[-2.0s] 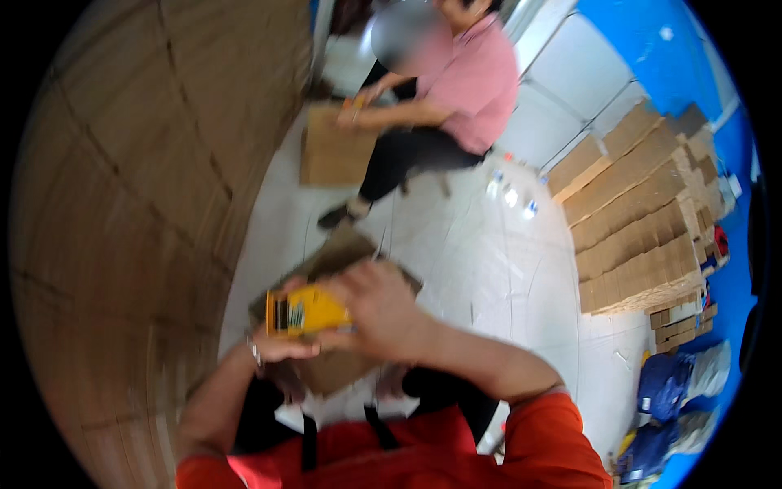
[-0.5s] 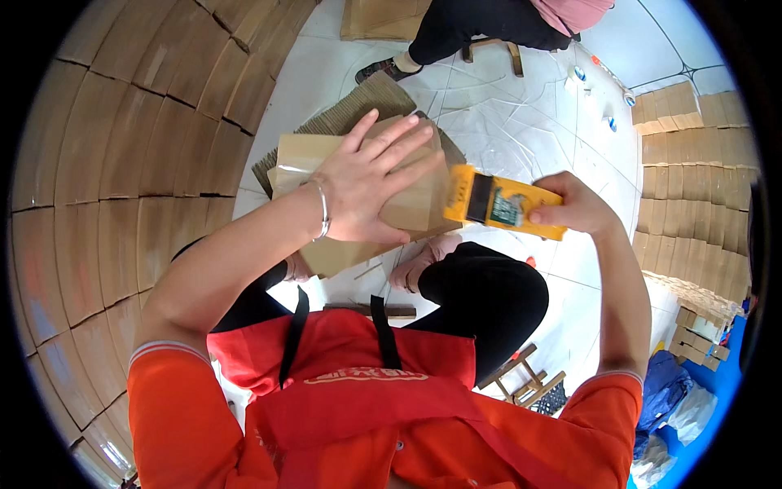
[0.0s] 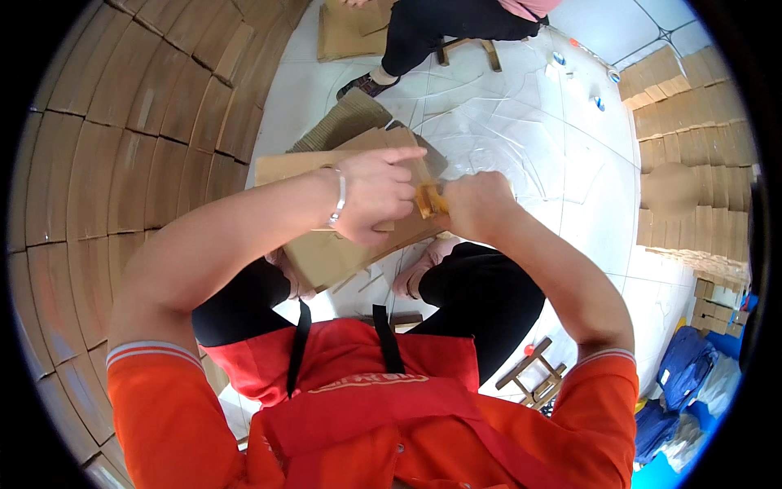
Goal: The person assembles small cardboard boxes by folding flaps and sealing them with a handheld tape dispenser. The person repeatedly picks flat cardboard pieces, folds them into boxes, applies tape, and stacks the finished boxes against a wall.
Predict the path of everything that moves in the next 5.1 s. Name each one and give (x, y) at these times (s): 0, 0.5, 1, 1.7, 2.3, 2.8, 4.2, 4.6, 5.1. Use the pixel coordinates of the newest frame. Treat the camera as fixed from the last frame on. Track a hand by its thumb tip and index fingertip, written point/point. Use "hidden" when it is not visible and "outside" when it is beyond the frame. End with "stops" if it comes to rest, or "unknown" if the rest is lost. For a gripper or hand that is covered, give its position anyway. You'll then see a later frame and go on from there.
yellow tape dispenser: (433, 200) (507, 211) (500, 185) hidden hidden (530, 163) (500, 119) (386, 195) (403, 162)
small cardboard box: (328, 186) (323, 197) (318, 229) hidden hidden hidden hidden hidden hidden
small cardboard box: (342, 248) (342, 248) (342, 248) (342, 248) (342, 248) (342, 248) (328, 204) (323, 217) (320, 204)
left hand: (369, 234)/(384, 215) (351, 240)/(372, 146) (288, 265)/(278, 173) unknown
right hand: (437, 218)/(466, 206) (545, 204)/(522, 204) (535, 169)/(514, 161) (516, 134)/(503, 125) (507, 137)/(494, 131) (557, 163)/(545, 148) (472, 192)/(472, 175) (392, 253)/(401, 230) (398, 222)/(411, 214)

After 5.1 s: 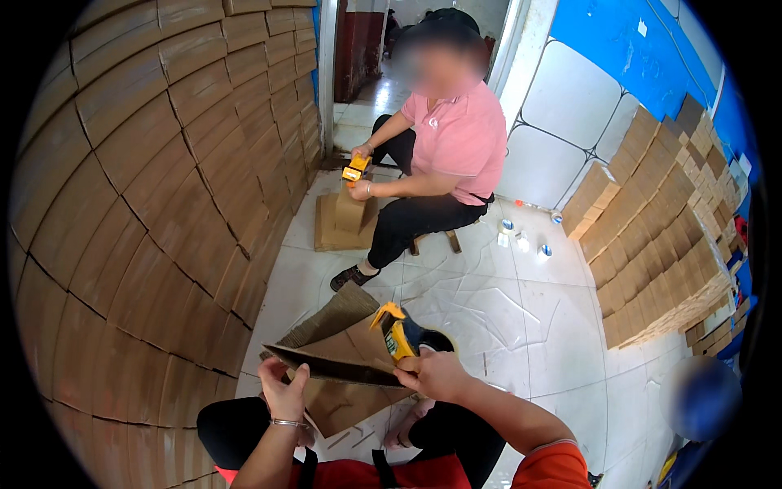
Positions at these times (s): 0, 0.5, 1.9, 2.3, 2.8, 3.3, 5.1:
yellow tape dispenser: (398, 336) (419, 335) (406, 351) (411, 354) (420, 324) (378, 360) (405, 357)
small cardboard box: (340, 364) (350, 355) (349, 347) (352, 359) (353, 362) (330, 365) (342, 362)
left hand: (305, 370)/(274, 356) (289, 363)/(294, 335) (314, 328)/(301, 316) (318, 343)/(308, 322) (316, 347)/(308, 326) (292, 332)/(296, 328) (302, 388)/(302, 327)
right hand: (397, 376)/(405, 372) (393, 361)/(405, 361) (396, 338)/(394, 349) (391, 350)/(394, 361) (424, 340)/(431, 315) (404, 376)/(389, 344) (410, 362)/(403, 345)

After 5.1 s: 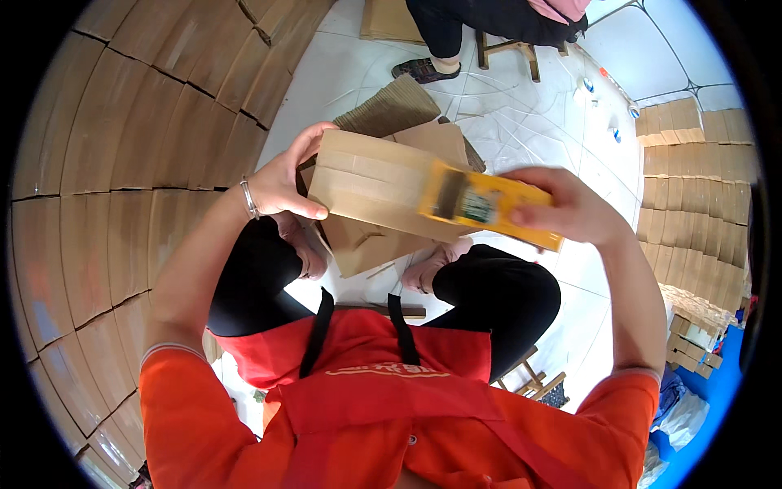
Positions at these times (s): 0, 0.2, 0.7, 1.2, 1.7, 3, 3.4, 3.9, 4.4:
yellow tape dispenser: (489, 204) (519, 227) (525, 237) (492, 213) (518, 208) (497, 142) (499, 169) (523, 203) (543, 208)
small cardboard box: (389, 183) (395, 189) (395, 181) (394, 182) (383, 161) hidden hidden hidden hidden
small cardboard box: (376, 244) (376, 244) (376, 244) (376, 244) (376, 244) (376, 244) (376, 244) (400, 199) (415, 205)
left hand: (326, 218)/(337, 125) (325, 218)/(336, 124) (409, 236)/(463, 207) (410, 232)/(456, 208) (422, 241)/(472, 215) unknown
right hand: (499, 218)/(485, 183) (533, 238)/(523, 214) (545, 255)/(530, 220) (495, 221)/(497, 214) (533, 210)/(529, 196) (502, 147)/(497, 152) (523, 164)/(511, 166) (552, 196)/(536, 194) (549, 202)/(548, 182)

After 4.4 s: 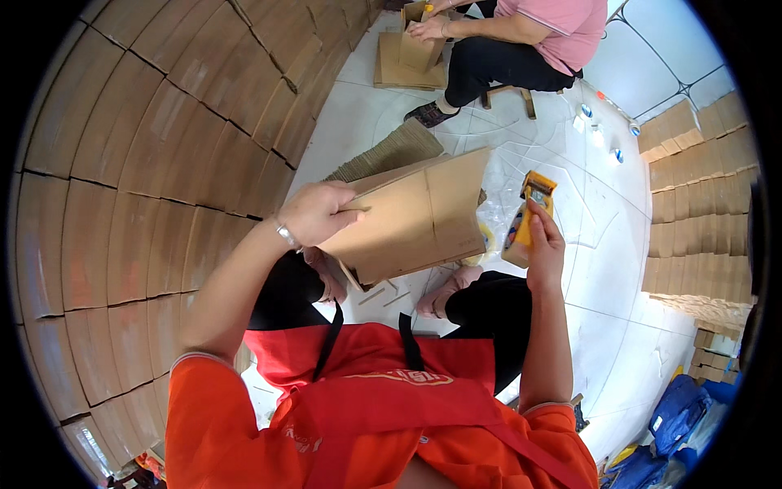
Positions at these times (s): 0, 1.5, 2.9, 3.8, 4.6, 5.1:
yellow tape dispenser: (529, 218) (466, 215) (440, 214) (359, 204) (359, 201) (517, 240)
small cardboard box: (409, 220) (397, 205) (380, 219) (389, 236) (386, 227) (399, 214)
left hand: (358, 220)/(345, 209) (385, 210)/(340, 161) (351, 183)/(338, 162) (351, 199)/(357, 206) (351, 245)/(359, 170) (344, 243)/(351, 169)
right hand: (533, 210)/(532, 194) (466, 200)/(457, 205) (472, 227)/(462, 200) (367, 201)/(372, 183) (363, 208)/(371, 185) (529, 248)/(521, 228)

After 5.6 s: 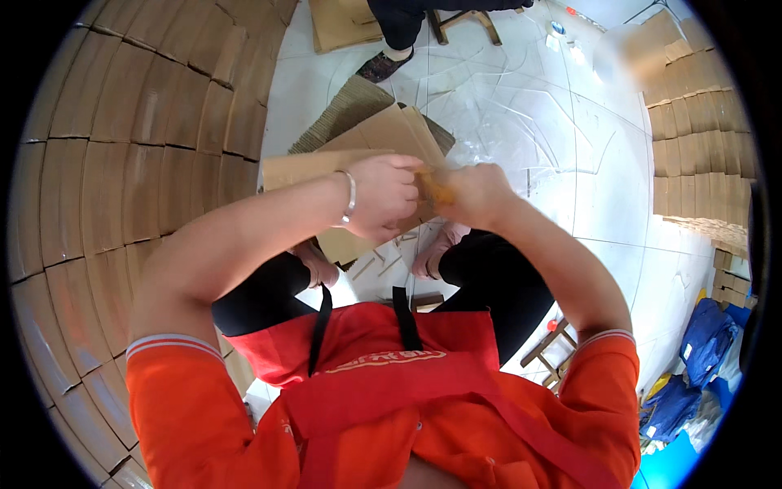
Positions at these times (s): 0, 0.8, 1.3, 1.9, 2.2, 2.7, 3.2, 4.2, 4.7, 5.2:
yellow tape dispenser: (436, 188) (489, 159) (473, 134) (450, 149) (492, 155) (503, 152) (433, 164) (430, 203) (416, 193) (417, 171)
small cardboard box: (330, 183) (202, 132) hidden hidden hidden hidden hidden hidden hidden hidden
small cardboard box: (367, 232) (367, 232) (367, 232) (367, 232) (384, 180) (362, 183) (366, 195) (335, 188) (339, 185) (339, 192)
left hand: (387, 231)/(394, 211) (184, 215)/(136, 130) unknown
right hand: (442, 210)/(452, 191) (497, 152)/(494, 143) (477, 138)/(480, 145) (453, 144)/(457, 136) (498, 154)/(500, 147) (505, 155)/(509, 132) (413, 140)/(415, 136) (403, 164)/(410, 170) (384, 183)/(403, 185) (381, 178)/(403, 172)

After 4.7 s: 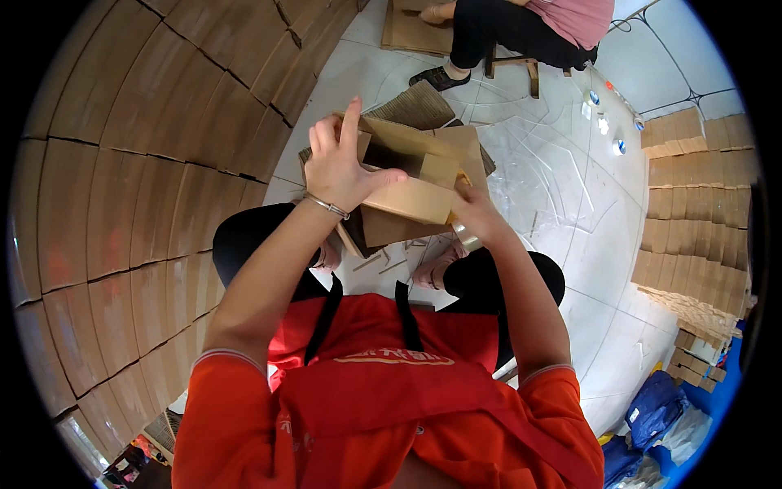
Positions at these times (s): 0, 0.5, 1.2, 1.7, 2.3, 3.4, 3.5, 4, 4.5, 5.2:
yellow tape dispenser: (462, 202) (470, 183) (435, 171) (442, 178) (356, 155) (481, 191) (504, 203) (483, 207) (517, 198) (517, 182)
small cardboard box: (407, 171) (403, 178) (405, 189) (392, 197) (400, 198) (391, 173) (391, 174) (387, 175) (385, 167) hidden
left hand: (405, 178)/(362, 112) (375, 153)/(356, 126) (376, 158)/(360, 128) (386, 144)/(390, 146) (346, 172)/(339, 165) (328, 202)/(347, 129) (329, 200)/(348, 127) (399, 219)/(444, 192) (423, 238)/(458, 207) unknown
right hand: (443, 184)/(445, 192) (444, 178)/(451, 181) (470, 192)/(465, 161) (477, 202)/(468, 163) (369, 158)/(375, 140) (476, 195)/(463, 165) (523, 213)/(508, 186) (488, 215)/(487, 197) (524, 204)/(529, 193) (523, 180)/(518, 179)

